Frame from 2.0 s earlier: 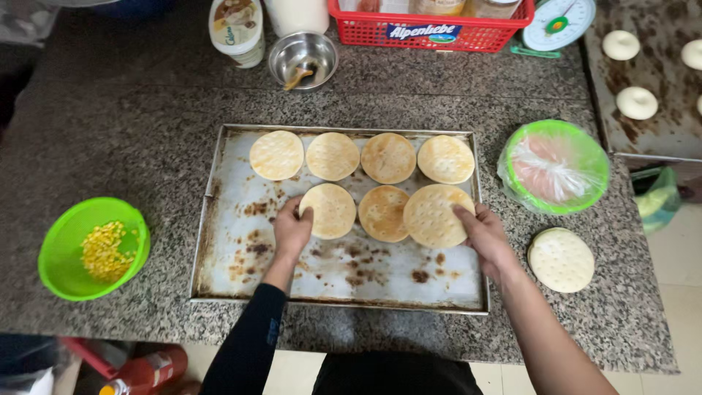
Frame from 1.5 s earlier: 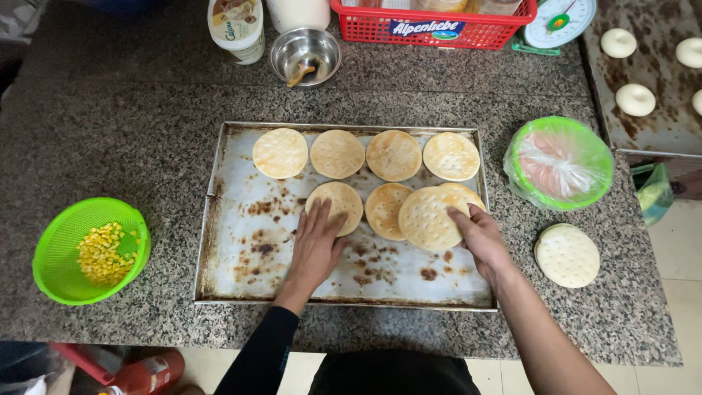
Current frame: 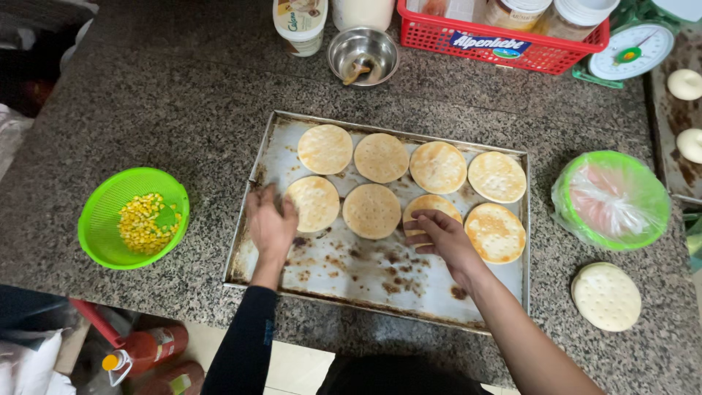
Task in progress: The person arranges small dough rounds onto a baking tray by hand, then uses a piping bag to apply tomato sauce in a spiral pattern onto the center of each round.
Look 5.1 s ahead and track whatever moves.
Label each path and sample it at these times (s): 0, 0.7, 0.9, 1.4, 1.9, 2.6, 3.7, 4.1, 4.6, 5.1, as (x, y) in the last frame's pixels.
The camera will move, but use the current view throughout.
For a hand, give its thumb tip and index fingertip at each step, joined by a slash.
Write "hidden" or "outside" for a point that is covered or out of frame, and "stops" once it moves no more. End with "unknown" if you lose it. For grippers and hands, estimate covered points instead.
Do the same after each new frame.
small dough round: (607, 296) (607, 296) (607, 296) (607, 296) (605, 299) (600, 314) (556, 304) (444, 282) (460, 288) (463, 293)
small dough round: hidden hidden hidden hidden (578, 290) (573, 301) (574, 289) (561, 274) (542, 271) (466, 264)
left hand: (288, 200)/(273, 187) (326, 228)/(314, 197) (328, 229)/(312, 197) (467, 251)/(466, 224) (597, 332)/(600, 300) (626, 364)/(615, 281) (563, 309)/(560, 272) (437, 287)/(432, 265) (457, 292)/(444, 269) (452, 275)/(439, 249)
right hand: (423, 219)/(413, 217) (426, 227)/(417, 225) (442, 237)/(432, 234) (634, 286)/(643, 288) (621, 296)/(641, 292) (620, 330)/(607, 276) (622, 307)/(618, 287) (612, 290)/(603, 274) (588, 284)/(577, 268) (508, 274)/(495, 254)

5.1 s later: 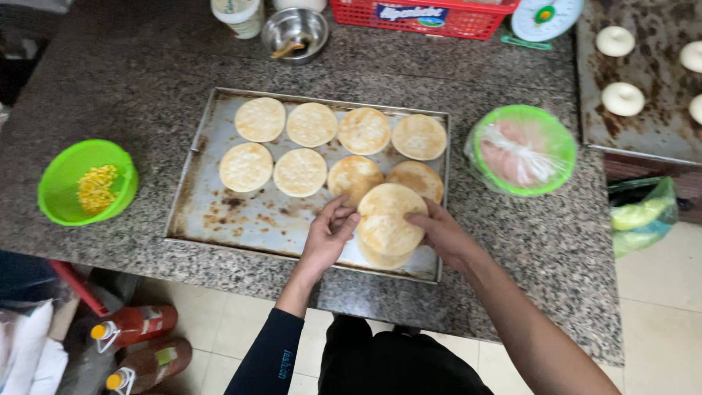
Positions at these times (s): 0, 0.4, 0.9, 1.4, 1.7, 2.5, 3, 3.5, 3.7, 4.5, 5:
small dough round: (385, 250) (385, 250) (380, 233) (384, 226) stops
small dough round: (392, 219) (315, 222) (322, 223) (317, 223) (319, 213) stops
left hand: (356, 218)/(349, 197) (292, 219)/(294, 209) (300, 215)/(296, 205) (290, 214)/(289, 205) (372, 209)/(361, 168) (352, 75)/(355, 32) outside outside outside outside outside
right hand: (408, 216)/(403, 202) (380, 211)/(379, 208) (376, 223)/(378, 216) (379, 211)/(378, 199) (381, 171)/(357, 175) (477, 47)/(442, 53) outside outside/(410, 7) outside/(402, 6) stops

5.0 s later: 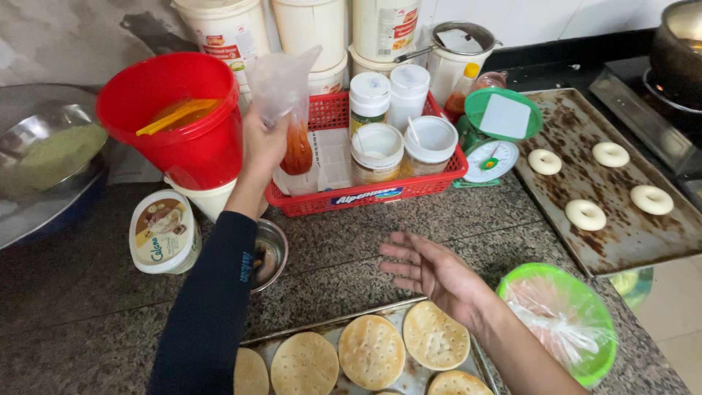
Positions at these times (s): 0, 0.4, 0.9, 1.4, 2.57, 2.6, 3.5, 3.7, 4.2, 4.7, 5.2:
piping bag of tomato sauce: (291, 118) (355, 134) (528, 305) (554, 354) outside outside outside outside outside outside outside
left hand: (289, 110)/(279, 92) (357, 125)/(361, 112) (625, 379)/(582, 334) outside/(623, 391) outside outside outside outside outside outside outside
right hand: (414, 237)/(391, 238) (416, 244)/(421, 207) (527, 354)/(522, 314) outside outside outside outside outside outside outside outside

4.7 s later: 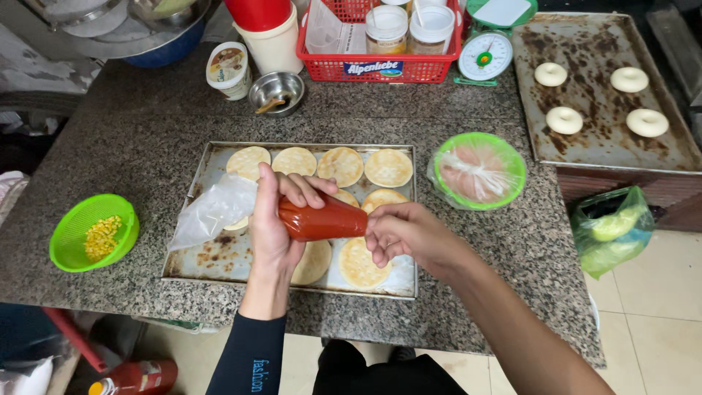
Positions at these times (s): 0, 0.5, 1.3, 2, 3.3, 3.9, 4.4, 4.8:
piping bag of tomato sauce: (302, 216) (252, 175) (289, 153) (359, 133) (347, 144) (341, 147) (332, 147) (306, 132)
left hand: (258, 168)/(294, 203) (216, 133)/(258, 152) (262, 117)/(283, 137) (372, 106)/(378, 137) (377, 134)/(376, 155) (367, 136)/(366, 159) (346, 125)/(351, 148) (307, 106)/(315, 130)
right hand: (374, 227)/(370, 235) (336, 193)/(341, 198) (468, 214)/(450, 216) (422, 179)/(425, 165) (421, 177)/(423, 166) (423, 177)/(423, 167) (422, 176)/(423, 167) (415, 158)/(415, 153)

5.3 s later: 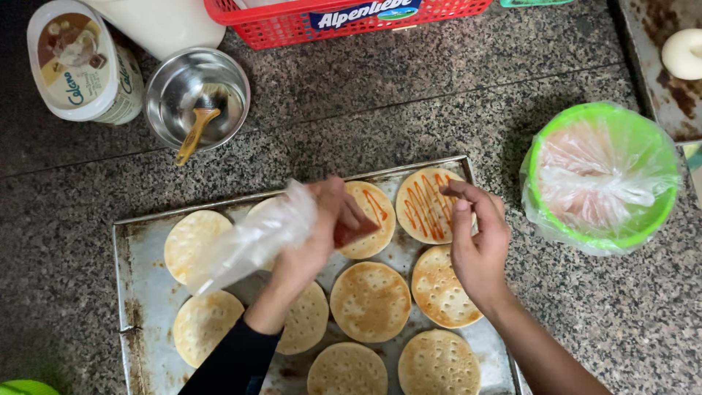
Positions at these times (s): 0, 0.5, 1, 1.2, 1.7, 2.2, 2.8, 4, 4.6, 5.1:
piping bag of tomato sauce: (307, 225) (255, 207) (270, 247) (239, 231) (222, 241) (220, 237) (182, 247) (124, 263) (119, 257) (32, 264)
left hand: (328, 174)/(345, 210) (278, 169)/(299, 199) (299, 205)/(313, 235) (246, 184)/(272, 219) (236, 194)/(263, 225) (234, 188)/(250, 218) (196, 195)/(220, 229) (121, 213)/(157, 245) (124, 206)/(155, 232) (15, 214)/(67, 236)
right hand: (461, 200)/(453, 187) (410, 225)/(402, 218) (399, 229)/(394, 224) (401, 228)/(395, 221) (374, 246)/(371, 242) (308, 283)/(302, 272) (305, 265)/(299, 251) (291, 230)/(287, 224) (279, 222)/(278, 217) (268, 219)/(268, 215)

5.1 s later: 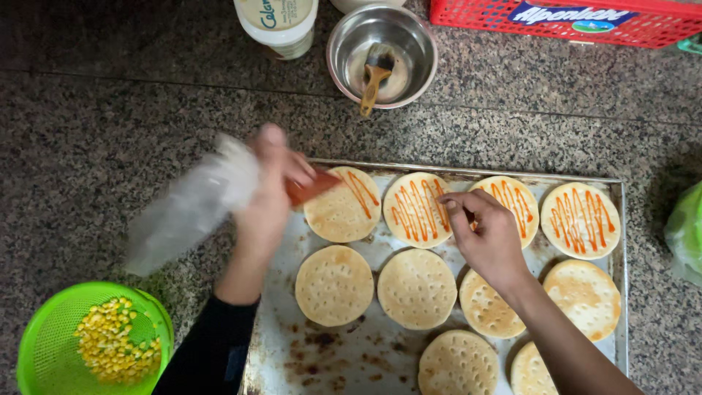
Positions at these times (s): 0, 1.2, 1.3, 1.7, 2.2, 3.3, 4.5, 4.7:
piping bag of tomato sauce: (258, 187) (226, 220) (232, 227) (230, 267) (258, 282) (261, 319) (308, 307) (380, 306)
left hand: (267, 133)/(285, 168) (252, 176)/(273, 199) (235, 175)/(255, 204) (227, 217)/(256, 241) (275, 233)/(296, 263) (297, 271)/(305, 302) (297, 261)/(326, 284) (403, 264)/(413, 293)
right hand: (451, 204)/(443, 200) (421, 218)/(415, 212) (421, 220)/(413, 215) (417, 224)/(410, 218) (414, 235)/(406, 230) (398, 246)/(393, 240) (473, 251)/(463, 241) (499, 262)/(490, 255)

